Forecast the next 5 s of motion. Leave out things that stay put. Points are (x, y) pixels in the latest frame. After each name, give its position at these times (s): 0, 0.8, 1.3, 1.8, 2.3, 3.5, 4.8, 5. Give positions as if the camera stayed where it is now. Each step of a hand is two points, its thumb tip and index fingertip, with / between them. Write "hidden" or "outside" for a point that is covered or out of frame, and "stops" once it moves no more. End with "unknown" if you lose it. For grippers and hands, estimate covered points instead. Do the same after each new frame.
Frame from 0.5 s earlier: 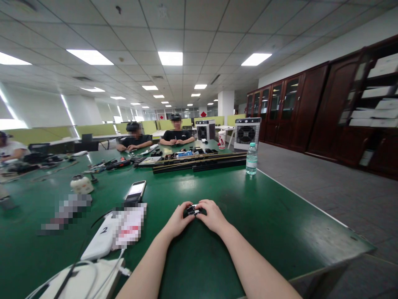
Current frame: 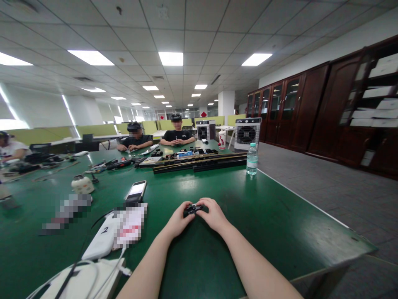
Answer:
small green circuit board: (198, 207) (203, 202) (205, 200) (206, 199) (206, 199) (197, 205) stops
right hand: (198, 212)/(195, 206) (203, 203)/(203, 200) (204, 202)/(205, 198) (204, 202)/(204, 198) (204, 201)/(205, 197) (199, 209)/(196, 203) (203, 216)/(198, 203) (203, 215)/(198, 203)

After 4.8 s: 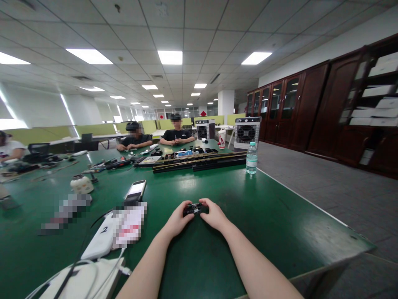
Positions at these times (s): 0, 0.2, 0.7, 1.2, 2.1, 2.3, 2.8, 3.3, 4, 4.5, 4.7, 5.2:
right hand: (203, 215)/(198, 202) (203, 214)/(198, 202) (203, 213)/(198, 201) (203, 213)/(198, 201) (204, 211)/(198, 202) (204, 211)/(198, 202) (204, 211)/(198, 203) (205, 211)/(198, 203) (204, 211)/(198, 204) (199, 213)/(195, 206) (196, 215)/(193, 209) (196, 215)/(193, 211)

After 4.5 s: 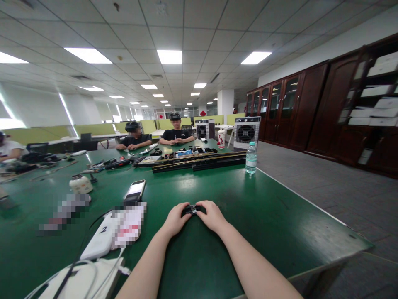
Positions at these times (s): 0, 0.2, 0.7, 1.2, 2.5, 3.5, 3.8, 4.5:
small green circuit board: (194, 208) (194, 210) (195, 208) (197, 204) (207, 198) (204, 198) (199, 202) (193, 210)
right hand: (198, 212)/(195, 205) (196, 215)/(192, 209) (196, 215)/(193, 210) (199, 207)/(197, 203) (206, 199)/(207, 196) (202, 200)/(202, 197) (200, 204)/(198, 199) (195, 214)/(192, 210)

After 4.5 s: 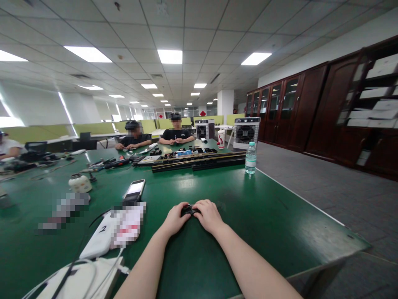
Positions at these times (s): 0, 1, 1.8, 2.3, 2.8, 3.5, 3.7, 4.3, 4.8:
right hand: (194, 214)/(191, 209) (198, 214)/(195, 204) (202, 212)/(198, 202) stops

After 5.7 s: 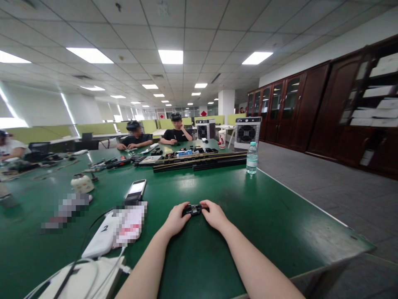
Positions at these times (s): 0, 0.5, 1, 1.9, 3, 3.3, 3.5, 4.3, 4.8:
small green circuit board: (195, 209) (195, 210) (195, 210) (195, 210) (195, 209) (195, 210) (195, 210) (195, 209) (202, 201)

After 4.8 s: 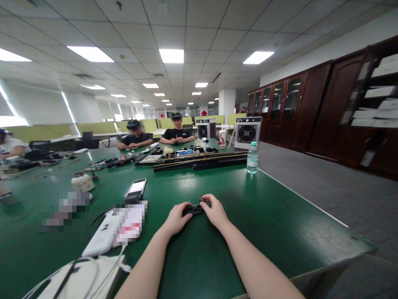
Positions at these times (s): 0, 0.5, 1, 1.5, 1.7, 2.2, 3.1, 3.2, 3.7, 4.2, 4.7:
small green circuit board: (202, 200) (206, 197) (207, 196) (208, 196) (208, 196) (207, 196) (207, 195) (207, 195) (205, 195) (200, 201) (196, 206)
right hand: (202, 203)/(201, 199) (204, 199)/(205, 197) (206, 198)/(207, 195) (207, 197)/(208, 194) (206, 197)/(208, 195) (207, 197)/(208, 195) (205, 197)/(207, 195) (205, 197)/(207, 195) (204, 197)/(205, 194) (200, 203)/(198, 199) (197, 210)/(194, 206)

